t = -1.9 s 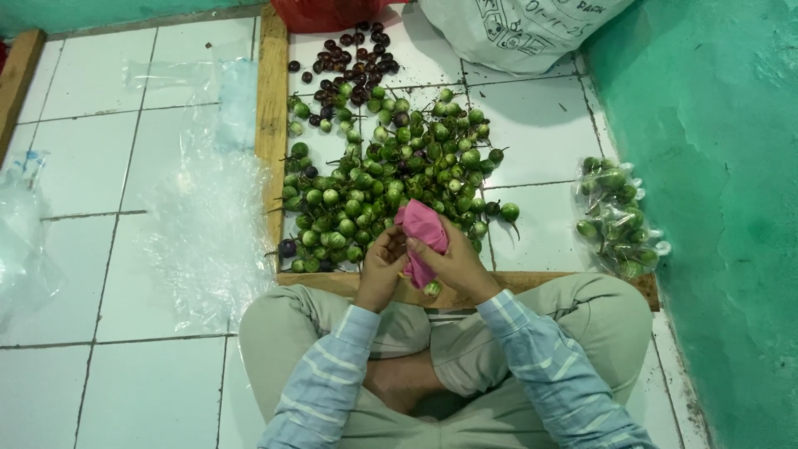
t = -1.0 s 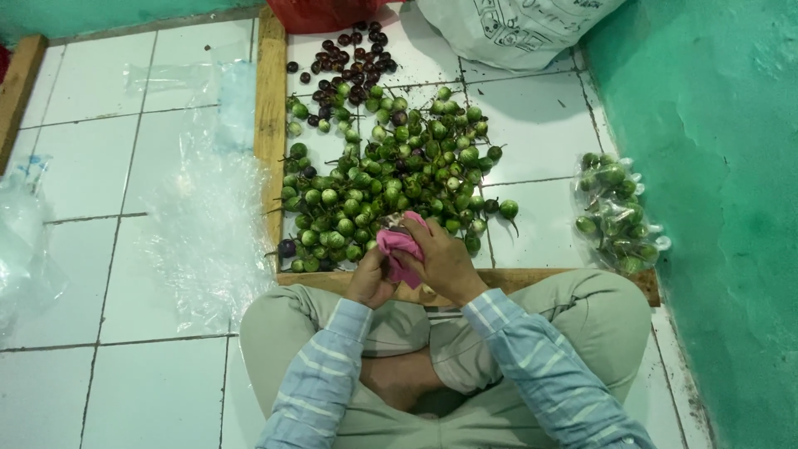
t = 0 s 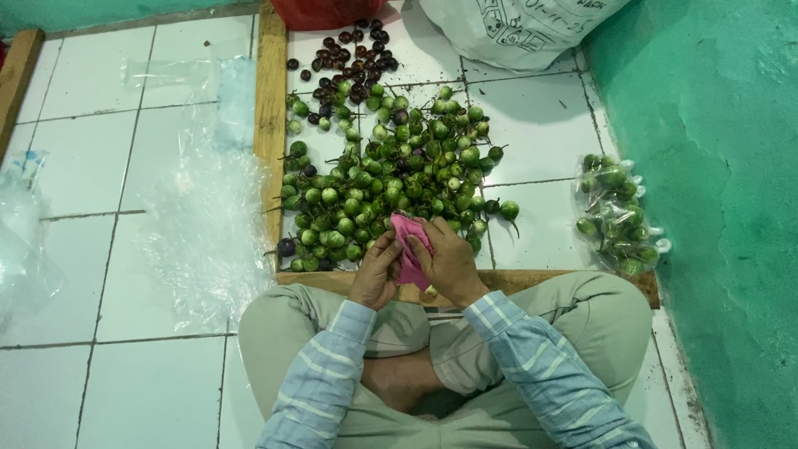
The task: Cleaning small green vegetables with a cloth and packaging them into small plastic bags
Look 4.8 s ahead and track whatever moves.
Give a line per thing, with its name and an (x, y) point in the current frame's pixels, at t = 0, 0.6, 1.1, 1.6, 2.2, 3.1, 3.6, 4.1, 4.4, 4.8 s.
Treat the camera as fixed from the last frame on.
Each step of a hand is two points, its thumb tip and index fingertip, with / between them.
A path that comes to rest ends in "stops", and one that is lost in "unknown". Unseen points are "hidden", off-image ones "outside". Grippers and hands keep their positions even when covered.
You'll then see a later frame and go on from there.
pink cloth: (410, 247) (403, 254) (428, 225) (433, 229) (402, 251) (467, 206) (486, 195) (487, 194) (481, 199) (428, 240)
small round green eggplant: hidden hidden (397, 249) (397, 256) (405, 271) (413, 288) stops
left hand: (401, 242)/(401, 234) (389, 235)/(390, 237) (391, 242)/(402, 229) (416, 265)/(396, 218) (398, 239)/(400, 239) (416, 288)/(406, 292) (406, 263)/(398, 259) (415, 263)/(405, 250) (416, 254)/(410, 238) (426, 246)/(413, 229)
right hand: (407, 236)/(413, 226) (398, 252)/(400, 225) (433, 208)/(419, 209) (430, 222)/(426, 215) (398, 250)/(402, 230) (474, 193)/(470, 197) (501, 182)/(488, 187) (501, 179)/(490, 186) (490, 182)/(480, 194) (419, 234)/(423, 229)

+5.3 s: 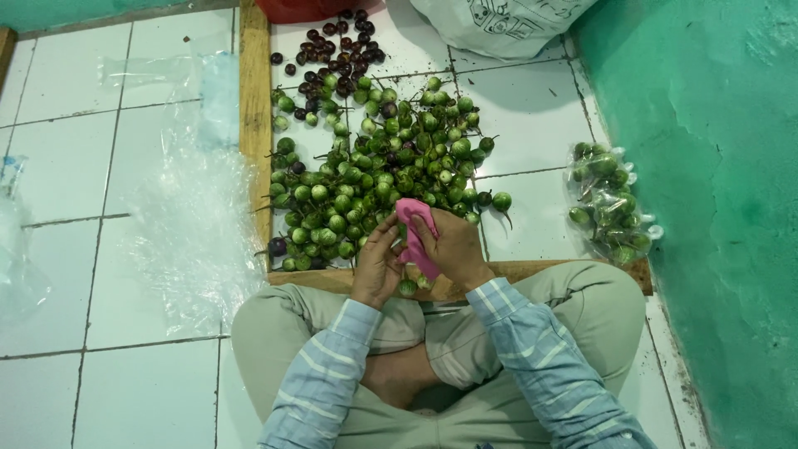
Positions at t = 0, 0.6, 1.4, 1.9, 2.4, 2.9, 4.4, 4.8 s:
pink cloth: (416, 232) (421, 226) (396, 247) (400, 242) (422, 215) (417, 235) (405, 230) (423, 218)
left hand: (397, 229)/(397, 217) (425, 249)/(409, 219) (389, 241)/(391, 234) (395, 242)/(400, 236) (402, 237)/(350, 204) (413, 254)/(383, 206) (396, 235)/(398, 224) (400, 233)/(401, 225)
right hand: (407, 216)/(424, 237) (409, 234)/(413, 221) (398, 249)/(395, 221) (398, 243)/(413, 236) (425, 197)/(417, 213) (400, 246)/(403, 230) (400, 232)/(409, 218) (417, 216)/(419, 222)

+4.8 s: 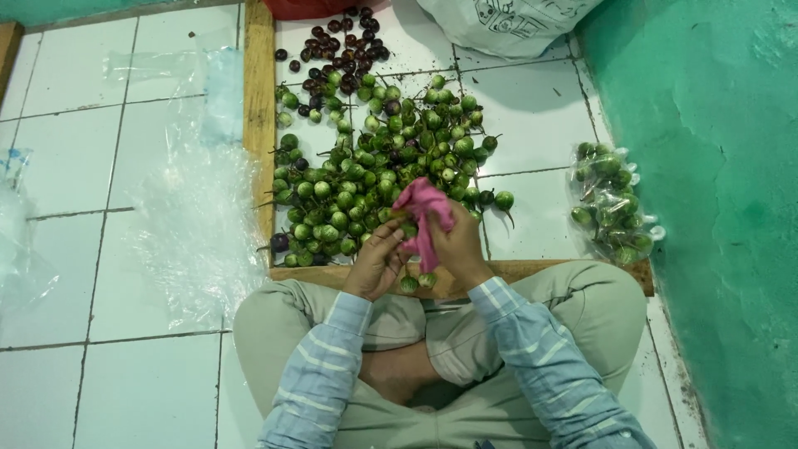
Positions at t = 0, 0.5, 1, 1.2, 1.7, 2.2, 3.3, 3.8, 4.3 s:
pink cloth: (425, 216) (403, 240) (421, 226) (417, 235) (452, 202) (444, 196) (451, 196) stops
small round green eggplant: (408, 229) hidden hidden hidden (390, 259) (393, 284) hidden (390, 285) (390, 285)
small clear plastic bag: hidden hidden hidden hidden hidden hidden hidden (232, 313) (235, 267)
left hand: (402, 231)/(403, 223) (389, 232)/(393, 230) (412, 240)/(399, 210) (417, 244)/(403, 215) (403, 270)/(390, 261) (397, 281)/(387, 281) (225, 305)/(218, 300) (238, 345)/(236, 342) (206, 305)/(214, 295)
right hand: (419, 214)/(421, 220) (410, 238)/(395, 214) (393, 243)/(407, 195) (401, 237)/(405, 225) (438, 197)/(446, 192) (422, 219)/(451, 176) (293, 280)/(295, 268) (224, 323)/(224, 310) (248, 263)/(256, 206)

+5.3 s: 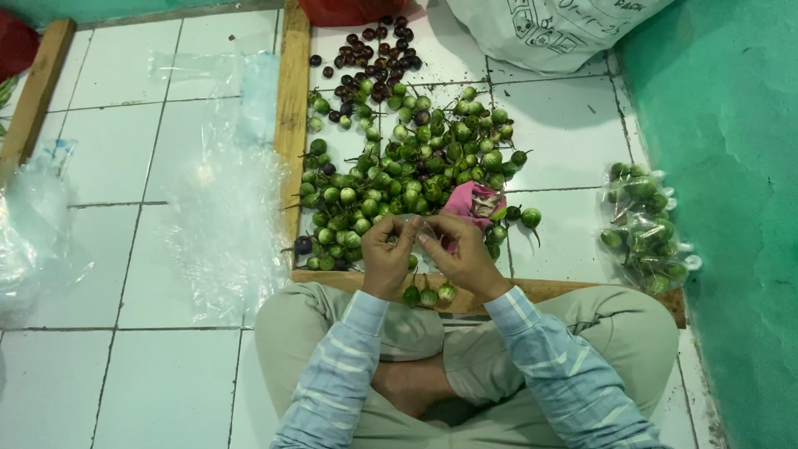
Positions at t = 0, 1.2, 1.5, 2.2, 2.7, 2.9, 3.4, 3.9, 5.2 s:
small round green eggplant: (446, 293) (446, 293) (446, 293) (446, 293) (446, 293) (446, 293) (446, 293) hidden (447, 225)
small clear plastic bag: (415, 231) (428, 236) (430, 237) (424, 220) (425, 236) (418, 235) (425, 230) (421, 228) (438, 241)
left hand: (416, 213)/(413, 238) (412, 231)/(417, 225) (423, 223)/(430, 224) (411, 209)/(407, 228) (431, 233)/(421, 223) (409, 237)/(409, 223) (411, 228)/(417, 222) (395, 222)/(400, 213) (423, 230)/(431, 222)
right hand: (419, 237)/(415, 229) (442, 218)/(427, 213) (440, 225)/(436, 215) (434, 228)/(430, 211) (441, 231)/(440, 207) (436, 244)/(426, 218) (440, 224)/(445, 209) (440, 305)/(450, 286) (447, 229)/(440, 222)

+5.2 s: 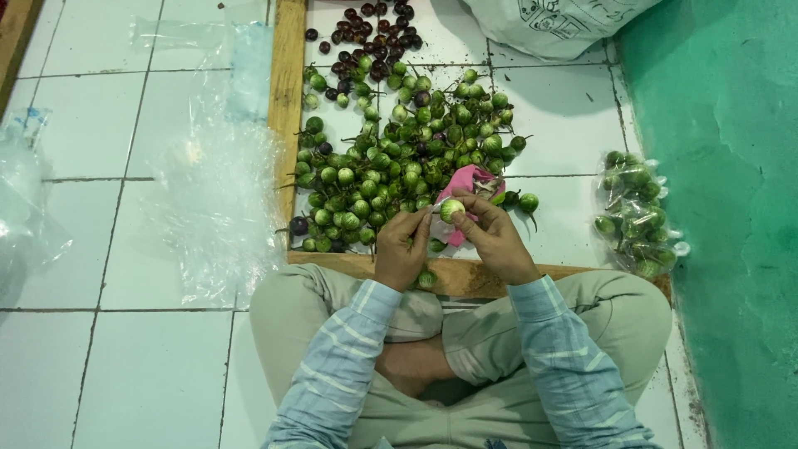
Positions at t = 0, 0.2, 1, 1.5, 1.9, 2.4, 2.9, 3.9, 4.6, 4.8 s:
small round green eggplant: (451, 210) (444, 214) (441, 217) (431, 219) (438, 214) (427, 245) (420, 243) hidden hidden hidden
small round green eggplant: (426, 279) (426, 279) (426, 279) (426, 279) (426, 279) (426, 279) (438, 257) (454, 223) hidden hidden
small clear plastic bag: (440, 226) (436, 230) (436, 243) (431, 245) (434, 232) (427, 235) (421, 231) (434, 242) stops
left hand: (425, 214)/(433, 207) (425, 214)/(433, 207) (428, 213)/(433, 206) (418, 209)/(423, 205) (429, 219)/(433, 213) (414, 212)/(422, 204) (403, 207)/(410, 202) (431, 219)/(438, 211) (429, 224)/(435, 214) (421, 223)/(429, 212)
right hand: (451, 214)/(443, 207) (440, 220)/(443, 207) (434, 224)/(456, 224) (442, 218)/(445, 221) (448, 218)/(443, 214) (455, 214)/(454, 209) (451, 279)/(456, 259) (431, 233)/(454, 234) (436, 230)/(442, 225) (445, 226)/(441, 209)

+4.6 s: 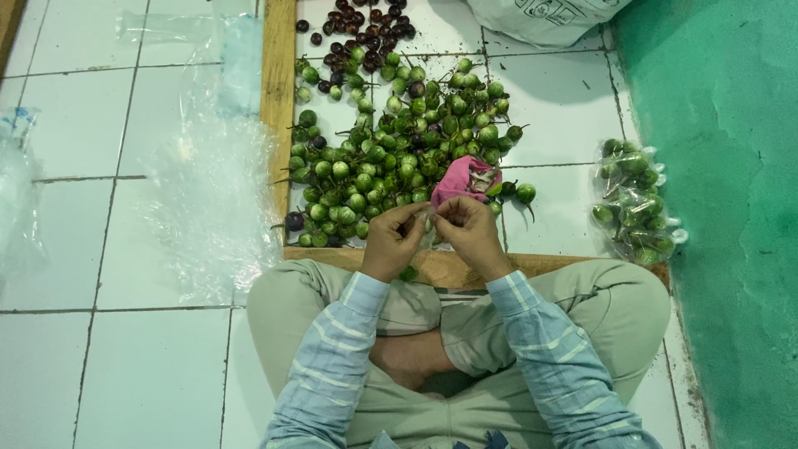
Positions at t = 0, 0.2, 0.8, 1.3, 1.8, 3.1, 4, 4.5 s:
small round green eggplant: (408, 272) (408, 272) (405, 272) (417, 259) (434, 211) hidden hidden hidden
small clear plastic bag: (428, 227) (426, 228) (416, 218) (411, 214) (425, 226) (422, 227) (445, 223) (440, 227)
left hand: (424, 215)/(430, 204) (416, 213)/(423, 202) (397, 200)/(405, 197) (392, 196)/(401, 192) (418, 202)/(427, 198) (405, 205)/(416, 195) (433, 232)/(454, 231) (434, 234)/(437, 251)
right hand: (431, 220)/(436, 215) (440, 216)/(436, 199) (410, 267)/(414, 260) (420, 274)/(409, 255) (423, 217)/(425, 202) (416, 244)/(415, 224) (452, 192)/(473, 203) (445, 215)/(440, 191)

